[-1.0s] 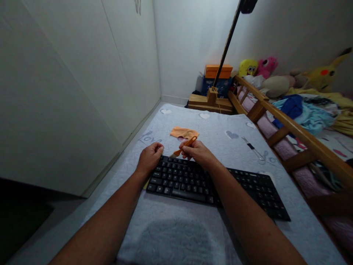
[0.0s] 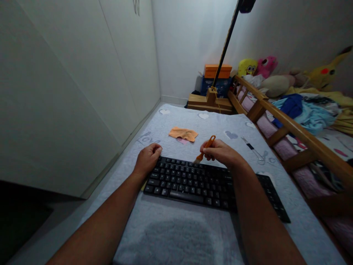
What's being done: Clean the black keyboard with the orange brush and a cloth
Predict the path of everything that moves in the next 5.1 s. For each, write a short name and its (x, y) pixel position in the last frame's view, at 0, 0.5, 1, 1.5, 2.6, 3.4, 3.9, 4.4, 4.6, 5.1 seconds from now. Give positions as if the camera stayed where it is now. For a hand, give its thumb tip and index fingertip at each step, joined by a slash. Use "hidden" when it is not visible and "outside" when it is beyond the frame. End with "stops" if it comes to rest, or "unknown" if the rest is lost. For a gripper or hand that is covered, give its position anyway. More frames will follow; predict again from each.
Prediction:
orange brush: (206, 149) (192, 149) (204, 150) (213, 150) (218, 150) (220, 149) (220, 151) (227, 154) (237, 158) (240, 161)
right hand: (202, 152)/(201, 152) (189, 149)/(188, 152) (199, 150)/(200, 153) (209, 150)/(210, 153) (213, 152)/(215, 155) (216, 151)/(215, 153) (217, 153)/(217, 155) (223, 155)/(223, 157) (231, 157)/(231, 160) (236, 159)/(234, 162)

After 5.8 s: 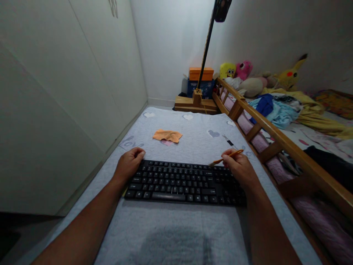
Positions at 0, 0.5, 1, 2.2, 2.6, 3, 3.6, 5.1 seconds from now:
orange brush: (226, 158) (232, 157) (228, 164) (240, 166) (240, 168) (239, 171) (240, 170) (245, 167)
right hand: (222, 155)/(221, 159) (228, 153)/(225, 157) (224, 160)/(222, 166) (237, 162)/(234, 166) (238, 164)/(235, 169) (235, 166)/(234, 172) (236, 166)/(235, 171) (242, 163)/(240, 168)

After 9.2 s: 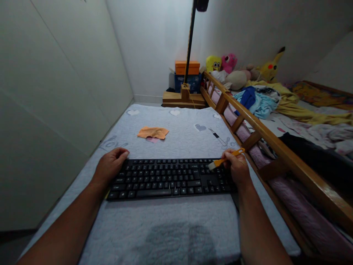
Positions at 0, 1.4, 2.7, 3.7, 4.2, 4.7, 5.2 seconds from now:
orange brush: (226, 159) (226, 158) (230, 156) (226, 157) (215, 160) (216, 167) (215, 167)
right hand: (225, 153)/(223, 160) (226, 152)/(224, 158) (229, 150)/(226, 155) (225, 152)/(223, 157) (213, 156)/(210, 162) (213, 161)/(213, 169) (211, 162)/(211, 169)

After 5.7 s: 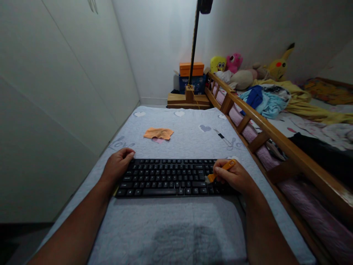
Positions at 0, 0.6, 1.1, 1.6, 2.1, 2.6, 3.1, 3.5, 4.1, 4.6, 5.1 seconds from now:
orange brush: (221, 172) (221, 178) (221, 178) (208, 173) (219, 172) (206, 171) (214, 168) (211, 169) (206, 170) (212, 169) (201, 167)
right hand: (214, 169)/(216, 176) (214, 176)/(218, 182) (214, 173)/(217, 179) (205, 175)/(203, 176) (213, 172)/(214, 177) (202, 172)/(200, 174) (210, 168)/(208, 172) (208, 169)/(206, 173) (203, 170)/(201, 174) (208, 169)/(207, 174) (198, 168)/(196, 173)

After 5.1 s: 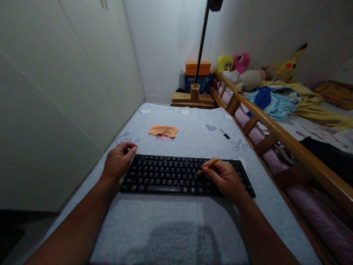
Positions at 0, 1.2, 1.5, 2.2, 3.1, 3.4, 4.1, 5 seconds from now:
orange brush: (207, 166) (204, 170) (203, 170) (209, 168) (186, 168) (198, 168) (222, 165) (195, 171)
left hand: (137, 148)/(136, 149) (160, 167)/(163, 167) (154, 164)/(157, 164) (136, 151)/(137, 150) (138, 151)/(140, 151) stops
right hand: (204, 167)/(202, 172) (201, 169)/(201, 174) (200, 170)/(198, 173) (205, 167)/(205, 172) (183, 169)/(183, 172) (195, 166)/(194, 171) (219, 162)/(218, 168) (193, 169)/(192, 173)

